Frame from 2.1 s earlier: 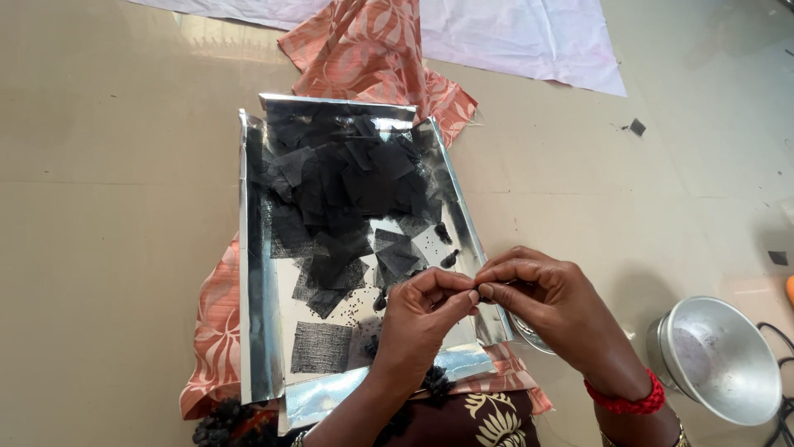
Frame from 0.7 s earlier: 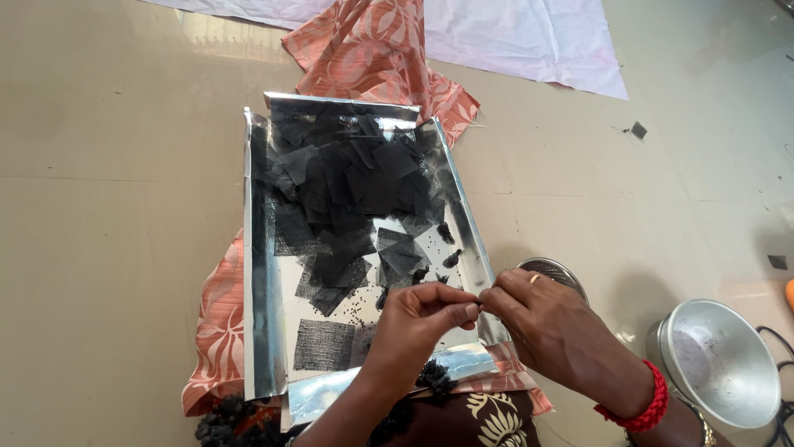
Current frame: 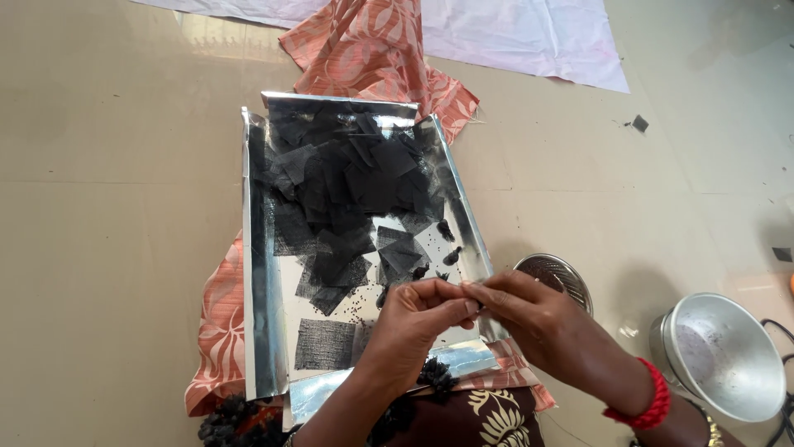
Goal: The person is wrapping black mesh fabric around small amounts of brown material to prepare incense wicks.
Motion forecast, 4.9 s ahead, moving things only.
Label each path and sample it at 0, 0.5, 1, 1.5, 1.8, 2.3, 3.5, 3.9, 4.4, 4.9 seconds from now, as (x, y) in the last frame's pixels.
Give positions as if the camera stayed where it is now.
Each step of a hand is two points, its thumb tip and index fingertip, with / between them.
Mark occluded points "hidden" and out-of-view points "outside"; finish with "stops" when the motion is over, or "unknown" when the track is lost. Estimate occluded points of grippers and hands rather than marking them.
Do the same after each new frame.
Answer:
black mesh wick bundle: (479, 303) (481, 299) (486, 303) (435, 300) (441, 303) (435, 303) hidden hidden (309, 308) (309, 308)
black mesh wick piece: hidden hidden hidden hidden hidden hidden (402, 313) (388, 314) (459, 334) (490, 328)
left hand: (469, 307)/(472, 303) (477, 313)/(470, 270) (480, 316)/(484, 305) (431, 296)/(431, 297) (436, 314)/(437, 310) (423, 311)/(421, 306) (321, 308)/(321, 306) (349, 303)/(342, 289) (452, 336)/(455, 333) (486, 336)/(486, 330)
right hand: (499, 319)/(467, 284) (495, 309)/(496, 304) (492, 305)/(496, 317) (452, 315)/(424, 276) (446, 311)/(461, 308) (451, 326)/(433, 280) (418, 295)/(409, 287) (410, 299)/(392, 291) (471, 343)/(465, 335) (504, 335)/(497, 321)

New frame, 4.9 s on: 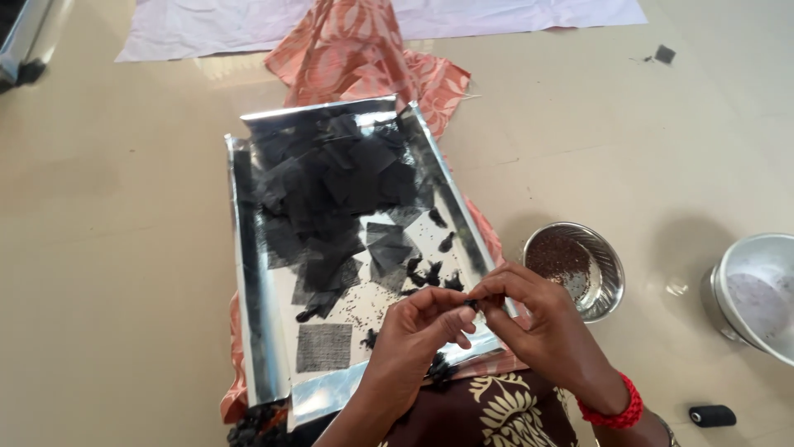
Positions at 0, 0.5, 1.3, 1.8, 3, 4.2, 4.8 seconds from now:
black mesh wick piece: (471, 303) (543, 243) (540, 238) (555, 232) (549, 226) (548, 232) (546, 233)
left hand: (467, 312)/(471, 305) (539, 243)/(543, 244) (543, 231)/(543, 233) (552, 227)/(550, 229) (540, 220)/(542, 222) (547, 232)/(541, 233) (539, 228)/(539, 232)
right hand: (486, 309)/(477, 296) (556, 249)/(545, 244) (526, 256)/(530, 263) (561, 234)/(554, 231) (558, 229)/(554, 226) (557, 233)/(552, 234) (555, 231)/(551, 232)

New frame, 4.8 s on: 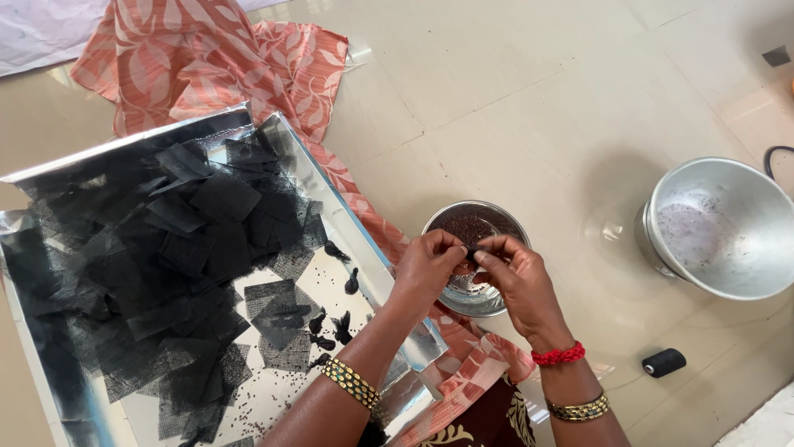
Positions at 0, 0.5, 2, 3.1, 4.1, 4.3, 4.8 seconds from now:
right hand: (481, 252)/(476, 251) (479, 258)/(476, 255) (481, 265)/(481, 253) (483, 263)/(471, 257) (464, 260)/(472, 254) (464, 259)/(471, 258) (481, 253)/(482, 257)

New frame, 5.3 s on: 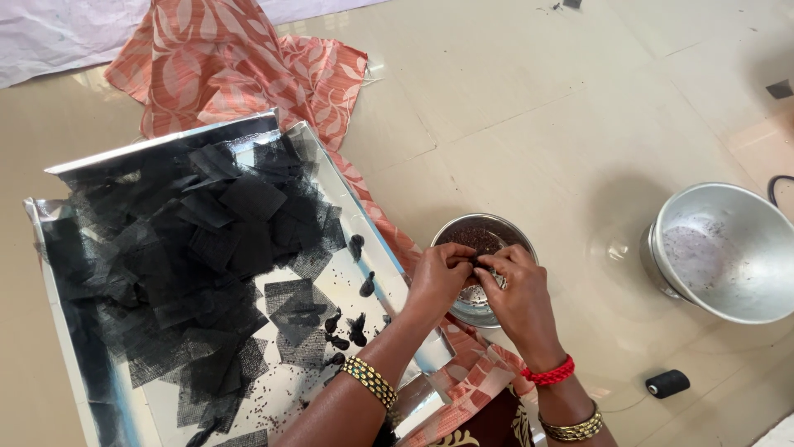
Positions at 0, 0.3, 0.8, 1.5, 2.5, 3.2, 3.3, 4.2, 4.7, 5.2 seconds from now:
black mesh wick piece: (476, 263) (478, 267) (477, 266) (480, 263) (482, 267) (491, 267) (494, 271) (372, 374) (332, 400) (339, 417)
left hand: (470, 264)/(475, 255) (474, 269)/(479, 259) (472, 265)/(477, 256) (474, 262)/(479, 253) (474, 268)/(478, 258) (481, 264)/(482, 262) (483, 267)/(484, 267) (354, 390)/(370, 367) (323, 413)/(331, 397) (341, 423)/(349, 408)
right hand: (478, 271)/(481, 258) (481, 273)/(483, 268) (485, 268)/(488, 268) (484, 270)/(486, 264) (487, 284)/(483, 264) (503, 279)/(500, 273) (507, 282)/(503, 277) (395, 387)/(387, 376) (350, 438)/(332, 389) (339, 435)/(343, 422)

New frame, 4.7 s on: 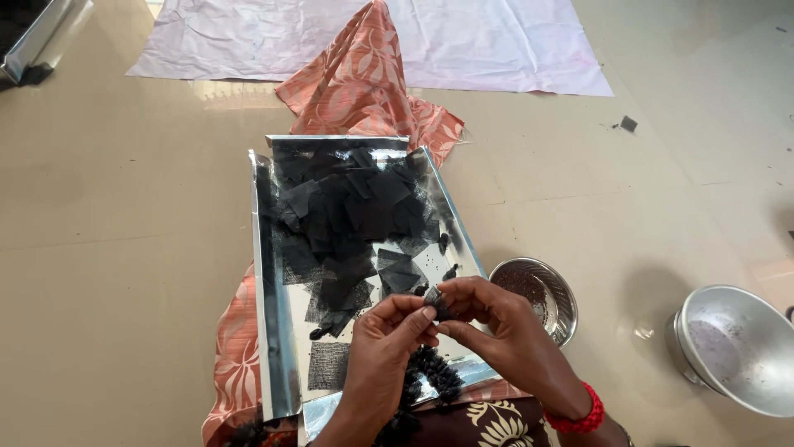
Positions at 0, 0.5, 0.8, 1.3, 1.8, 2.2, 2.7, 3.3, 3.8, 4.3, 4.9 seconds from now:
black mesh wick piece: (434, 302) (435, 316) (439, 323) (427, 343) (441, 373) (431, 369) (424, 373) (428, 386) (417, 383) (419, 384) (342, 349)
left hand: (425, 310)/(429, 305) (436, 321)/(439, 317) (423, 323)/(432, 319) (420, 342)/(422, 340) (436, 381)/(432, 375) (427, 375)/(425, 373) (424, 386)/(419, 377) (419, 396)/(420, 392) (409, 386)/(402, 375) (413, 398)/(417, 385) (331, 325)/(330, 314)
right hand: (446, 325)/(438, 293) (437, 322)/(437, 321) (444, 324)/(441, 319) (448, 364)/(424, 343) (449, 364)/(443, 355) (444, 403)/(433, 356) (433, 367)/(440, 398) (434, 398)/(440, 393) (435, 386)/(415, 344) (423, 376)/(437, 395) (349, 352)/(355, 346)

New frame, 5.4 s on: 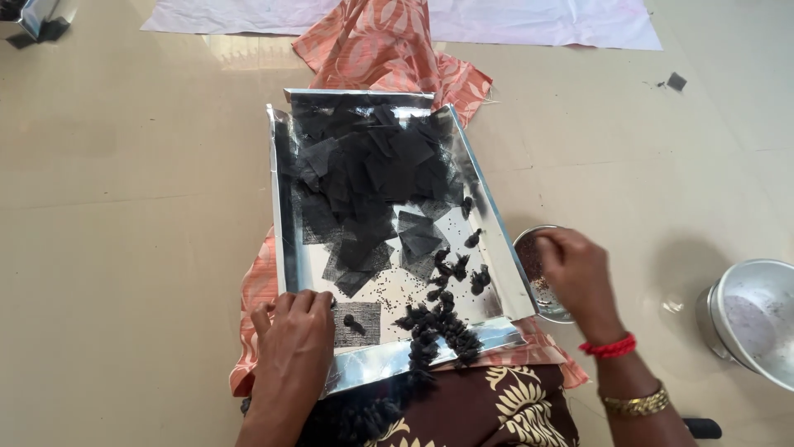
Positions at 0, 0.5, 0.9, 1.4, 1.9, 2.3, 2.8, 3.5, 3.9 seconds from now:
steel bowl of brown seeds: (546, 273) (548, 276) (582, 262) (462, 216) (402, 249) (397, 259) stops
black mesh square: (356, 324) (356, 324) (356, 324) (356, 324) (360, 299) (364, 276) (363, 293) (382, 263) (383, 260)
left hand: (328, 315)/(325, 305) (353, 321)/(351, 307) (351, 324)/(351, 311) (354, 322)/(348, 298) (365, 333)/(366, 325) (345, 272)/(347, 276) (343, 281)/(354, 272) (369, 249)/(379, 240) (376, 250)/(382, 234)
right hand: (541, 239)/(538, 236) (583, 299)/(602, 300) (606, 289)/(608, 292) (524, 218)/(517, 216) (458, 235)/(455, 233) (403, 246)/(395, 223) (378, 271)/(371, 266) (398, 225)/(391, 218) (391, 248)/(382, 243)

